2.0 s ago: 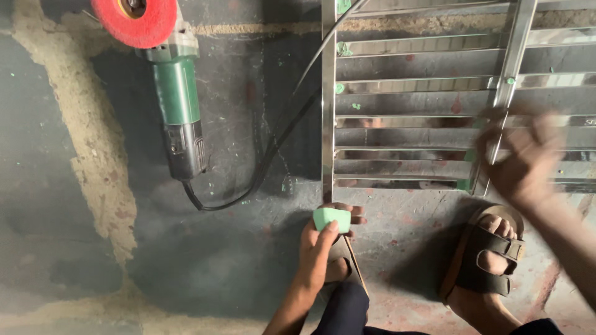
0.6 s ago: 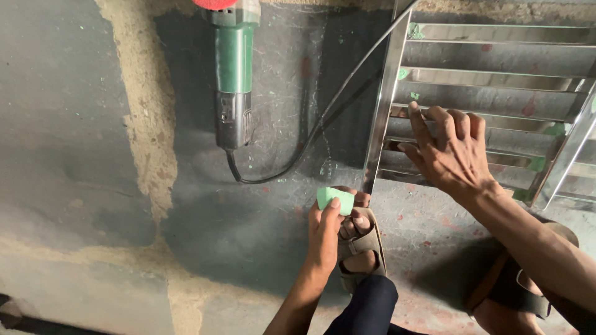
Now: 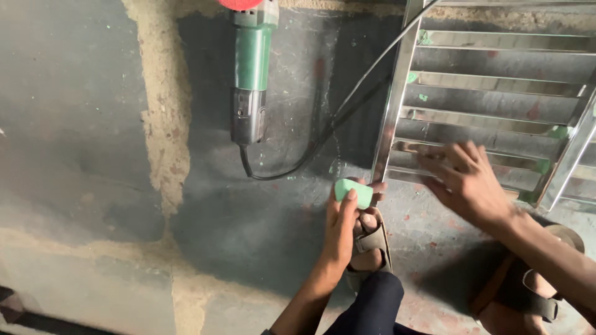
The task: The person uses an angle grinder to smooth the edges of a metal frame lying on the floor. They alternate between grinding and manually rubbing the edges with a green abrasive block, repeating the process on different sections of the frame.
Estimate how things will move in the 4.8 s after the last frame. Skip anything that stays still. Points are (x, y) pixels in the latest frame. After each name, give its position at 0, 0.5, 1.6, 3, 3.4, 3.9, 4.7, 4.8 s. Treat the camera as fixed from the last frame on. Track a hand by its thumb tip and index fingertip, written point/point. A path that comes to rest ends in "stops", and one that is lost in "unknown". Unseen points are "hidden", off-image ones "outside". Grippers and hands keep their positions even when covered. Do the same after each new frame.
green abrasive block: (354, 193) (399, 197) (410, 130) (422, 95) (413, 97) (419, 94) (427, 75) (439, 71)
left hand: (353, 190)/(363, 182) (394, 195)/(411, 182) (372, 195)/(365, 189) (370, 193)/(362, 187) (370, 193)/(362, 189) stops
right hand: (414, 183)/(416, 150) (408, 225)/(412, 179) (420, 145)/(424, 129) (433, 116)/(439, 95) (424, 118)/(430, 95) (431, 117)/(435, 93) (439, 95)/(448, 73) (436, 94)/(446, 72)

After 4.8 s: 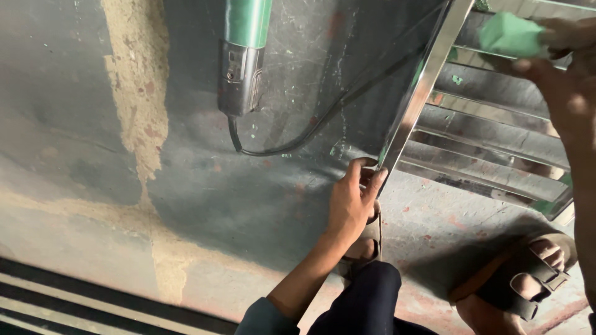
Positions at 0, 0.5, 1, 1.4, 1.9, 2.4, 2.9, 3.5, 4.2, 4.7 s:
green abrasive block: (511, 36) (489, 52) (528, 145) (472, 196) (430, 208) (446, 209) stops
green angle grinder with red disc: (247, 22) (247, 22) (247, 22) (247, 22) outside (304, 12) outside outside outside (566, 233)
left hand: (385, 172)/(375, 167) (384, 173)/(376, 169) (353, 161)/(351, 157) (267, 121)/(264, 112) (279, 68)/(229, 42) (312, 98)/(299, 71) outside/(574, 266) outside outside/(555, 324) (387, 194)/(381, 185)
right hand: (496, 67)/(517, 39) (489, 79)/(513, 50) (570, 151)/(545, 160) (501, 204)/(482, 204) (448, 215)/(456, 197) (458, 178)/(451, 171) outside outside outside (533, 224)/(551, 194)

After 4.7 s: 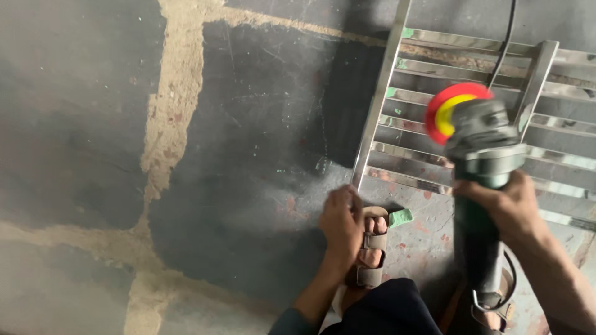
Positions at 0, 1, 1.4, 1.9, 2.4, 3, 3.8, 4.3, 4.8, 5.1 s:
green angle grinder with red disc: (482, 186) (435, 185) (430, 187) (423, 188) (421, 188) (417, 180) (413, 205) (409, 206) (407, 216) (409, 194)
left hand: (361, 200)/(355, 196) (404, 226)/(391, 216) (449, 257)/(438, 228) (444, 256)/(439, 226) (343, 191)/(352, 199) (348, 186)/(359, 202) stops
right hand: (464, 190)/(468, 173) (416, 177)/(423, 173) (408, 176)/(415, 169) (402, 184)/(405, 176) (406, 185)/(408, 174) (403, 175)/(403, 169) (398, 203)/(400, 196) (395, 204)/(396, 194) (391, 217)/(395, 202) (395, 191)/(397, 181)

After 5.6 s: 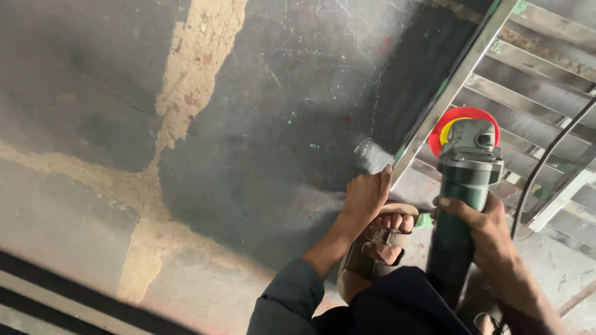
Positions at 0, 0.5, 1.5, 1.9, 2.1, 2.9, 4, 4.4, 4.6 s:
green angle grinder with red disc: (462, 207) (462, 207) (456, 215) (457, 200) (474, 178) (463, 231) (504, 192) (466, 213) (464, 230)
left hand: (389, 167)/(386, 186) (388, 166)/(383, 185) (384, 165)/(380, 184) (383, 166)/(379, 184) (385, 173)/(378, 187) (463, 283)/(468, 260) (525, 251)/(532, 231) (489, 286)/(488, 253) (490, 302)/(487, 272)
right hand: (450, 200)/(452, 184) (449, 206)/(445, 194) (441, 211)/(439, 197) (444, 197)/(447, 177) (461, 173)/(462, 161) (449, 229)/(451, 209) (478, 193)/(481, 174) (448, 211)/(447, 188) (449, 231)/(454, 205)

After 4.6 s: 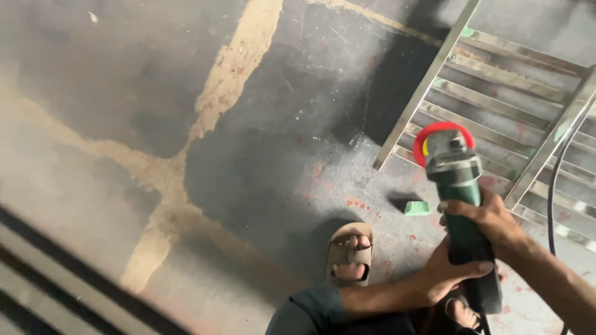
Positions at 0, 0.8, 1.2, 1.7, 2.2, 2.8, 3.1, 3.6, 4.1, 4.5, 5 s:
green angle grinder with red disc: (461, 211) (472, 225) (471, 222) (469, 222) (469, 223) (468, 221) (469, 223) (471, 218) (472, 218) (470, 219) (486, 211)
left hand: (488, 269)/(483, 252) (498, 274)/(490, 250) (499, 274)/(485, 247) (500, 274)/(486, 248) (502, 274)/(488, 249) (500, 271)/(484, 246) (502, 272)/(486, 248) (505, 272)/(487, 244) (507, 271)/(487, 244) (505, 274)/(487, 251) (467, 258)/(516, 278)
right hand: (449, 208)/(450, 196) (458, 216)/(458, 211) (457, 216)/(455, 212) (456, 216)/(452, 214) (456, 217)/(452, 212) (455, 214)/(452, 211) (454, 216)/(450, 211) (459, 214)/(456, 208) (459, 213)/(456, 207) (457, 213)/(454, 209) (470, 200)/(463, 194)

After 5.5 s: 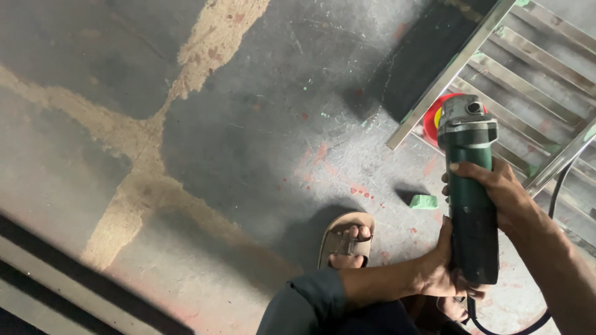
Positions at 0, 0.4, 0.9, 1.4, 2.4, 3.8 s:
green abrasive block: (423, 201) (423, 201) (423, 201) (423, 201) (423, 201) (479, 140)
green angle grinder with red disc: (469, 179) (459, 191) (465, 198) (478, 187) (350, 20) (284, 61)
left hand: (439, 229)/(487, 259) (437, 241)/(489, 274) (444, 244)/(490, 269) (457, 227)/(491, 242) (350, 64)/(324, 39) (316, 111)/(295, 87)
right hand: (457, 169)/(455, 161) (449, 183)/(444, 177) (451, 188)/(447, 181) (476, 180)/(457, 161) (421, 242)/(428, 216) (476, 147)/(462, 144)

